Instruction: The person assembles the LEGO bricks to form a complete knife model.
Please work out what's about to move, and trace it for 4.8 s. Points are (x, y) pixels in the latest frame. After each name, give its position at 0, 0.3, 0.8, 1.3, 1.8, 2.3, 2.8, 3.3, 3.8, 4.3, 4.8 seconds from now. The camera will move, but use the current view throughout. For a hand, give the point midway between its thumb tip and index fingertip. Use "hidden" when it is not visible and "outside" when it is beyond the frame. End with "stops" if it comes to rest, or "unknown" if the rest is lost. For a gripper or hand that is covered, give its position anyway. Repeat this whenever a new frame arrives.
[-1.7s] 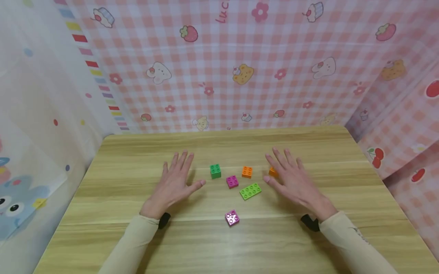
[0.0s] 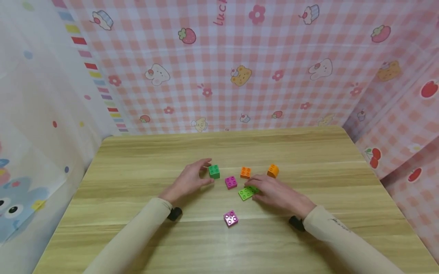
dark green square brick: (214, 171) (214, 171) (214, 173) (216, 180) (224, 191) (228, 195) (228, 195) (228, 199) stops
lime green long brick: (248, 192) (248, 191) (250, 188) (252, 185) (252, 184) (250, 182) (243, 184) (234, 188) (230, 190) stops
left hand: (212, 168) (213, 167) (213, 171) (215, 179) (223, 189) (227, 194) (226, 192) (220, 190) (217, 189) (221, 191) (221, 193)
right hand: (246, 190) (246, 190) (248, 186) (250, 185) (250, 183) (248, 181) (241, 183) (231, 188) (228, 189) stops

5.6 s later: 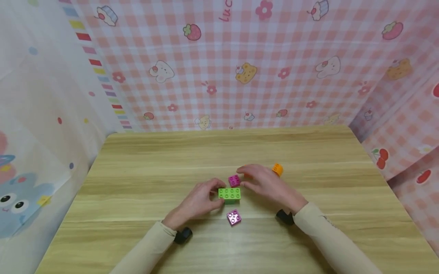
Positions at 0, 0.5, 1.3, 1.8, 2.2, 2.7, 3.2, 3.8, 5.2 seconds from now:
magenta square brick: (235, 180) (233, 181) (241, 177) (242, 177) (241, 180) (237, 185) (235, 188) (232, 190) (232, 191)
right hand: (237, 177) (231, 179) (238, 176) (239, 175) (237, 178) (234, 182) (232, 186) (229, 190) (233, 188)

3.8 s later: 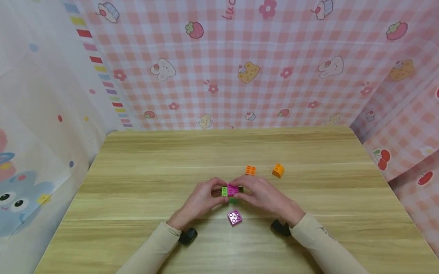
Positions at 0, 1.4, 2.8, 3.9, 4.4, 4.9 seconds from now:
glossy magenta square brick: (235, 218) (235, 218) (235, 219) (238, 197) (236, 190) (234, 188)
right hand: (230, 190) (234, 188) (231, 219) (235, 196) (232, 189) (231, 186)

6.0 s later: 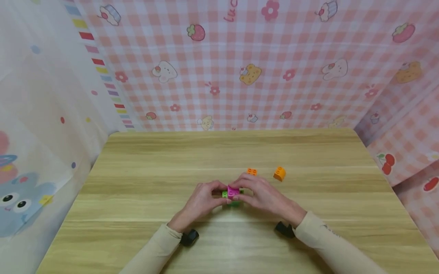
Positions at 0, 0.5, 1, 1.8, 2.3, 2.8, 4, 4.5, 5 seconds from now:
orange square brick: (252, 172) (252, 172) (252, 172) (252, 172) (252, 174) (251, 173) (250, 172) (245, 177) (238, 184)
right hand: (230, 192) (231, 190) (248, 172) (247, 169) (247, 172) (247, 172) (247, 171) (242, 176) (237, 183)

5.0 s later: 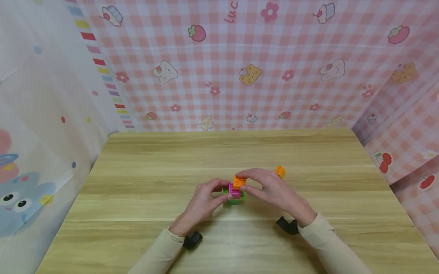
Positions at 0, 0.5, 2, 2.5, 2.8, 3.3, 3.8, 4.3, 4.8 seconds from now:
right hand: (237, 181) (233, 184) (234, 184) (253, 173) (264, 166) (274, 163) (275, 164) (274, 166) (274, 168)

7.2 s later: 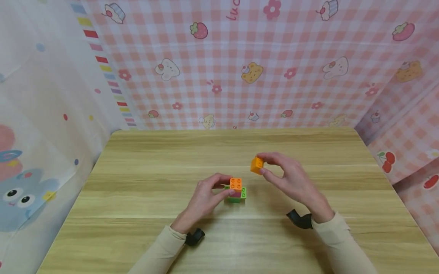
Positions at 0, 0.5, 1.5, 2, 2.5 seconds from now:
yellow-orange curved brick: (257, 165) (249, 168) (240, 174) (236, 179) (236, 180)
right hand: (255, 163) (248, 167) (237, 174) (233, 178) (234, 181)

